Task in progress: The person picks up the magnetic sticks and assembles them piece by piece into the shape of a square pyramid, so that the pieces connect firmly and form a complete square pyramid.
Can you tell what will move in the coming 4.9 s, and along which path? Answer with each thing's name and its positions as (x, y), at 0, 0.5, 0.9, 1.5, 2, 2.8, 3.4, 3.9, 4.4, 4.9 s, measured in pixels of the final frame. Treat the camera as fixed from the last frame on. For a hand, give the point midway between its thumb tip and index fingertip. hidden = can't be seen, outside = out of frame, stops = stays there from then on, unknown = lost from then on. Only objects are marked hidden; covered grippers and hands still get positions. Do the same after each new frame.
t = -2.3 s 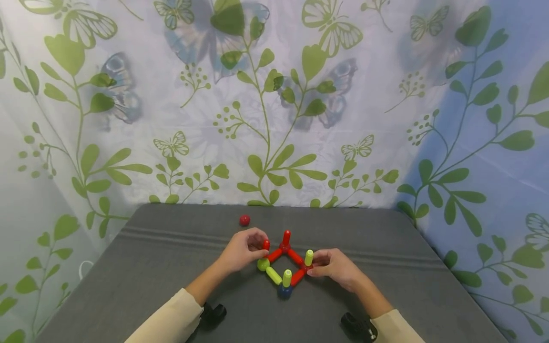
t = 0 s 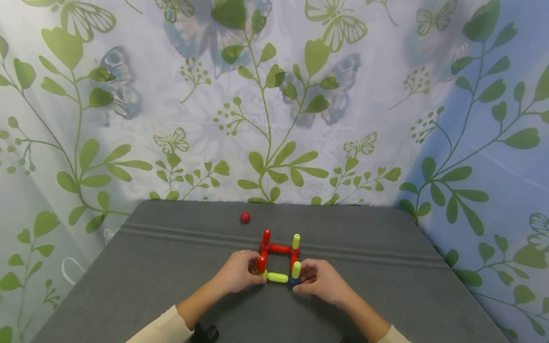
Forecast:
left hand: (267, 278) (268, 279) (268, 274) (270, 268) (275, 262) (266, 242) (274, 245) (275, 249) (273, 247) (253, 218)
right hand: (299, 283) (300, 279) (300, 275) (299, 271) (293, 265) (302, 245) (294, 246) (291, 251) (293, 251) (301, 259)

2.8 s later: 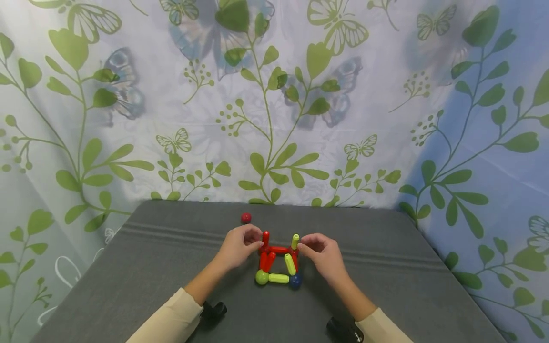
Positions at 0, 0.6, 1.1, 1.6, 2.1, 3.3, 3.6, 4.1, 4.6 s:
red magnetic ball: (246, 218) (246, 218) (246, 218) (246, 218) (246, 218) (247, 218) (250, 220) (265, 230) (276, 245)
left hand: (267, 243) (275, 246) (276, 249) (273, 247) (254, 219) (252, 220) (255, 221) (271, 232) (282, 247)
right hand: (302, 246) (295, 246) (292, 252) (294, 251) (301, 260) (298, 284) stops

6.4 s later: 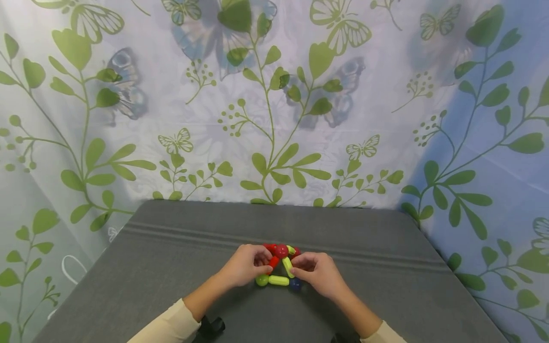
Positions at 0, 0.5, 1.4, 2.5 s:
magnetic stick and ball assembly: (280, 266) (280, 266) (280, 266) (279, 251)
red magnetic stick: (272, 264) (271, 265) (272, 265) (272, 250)
red magnetic ball: (281, 251) (281, 251) (281, 251) (281, 236)
left hand: (275, 267) (276, 254) (267, 280) (267, 264)
right hand: (294, 269) (289, 261) (299, 283) (297, 266)

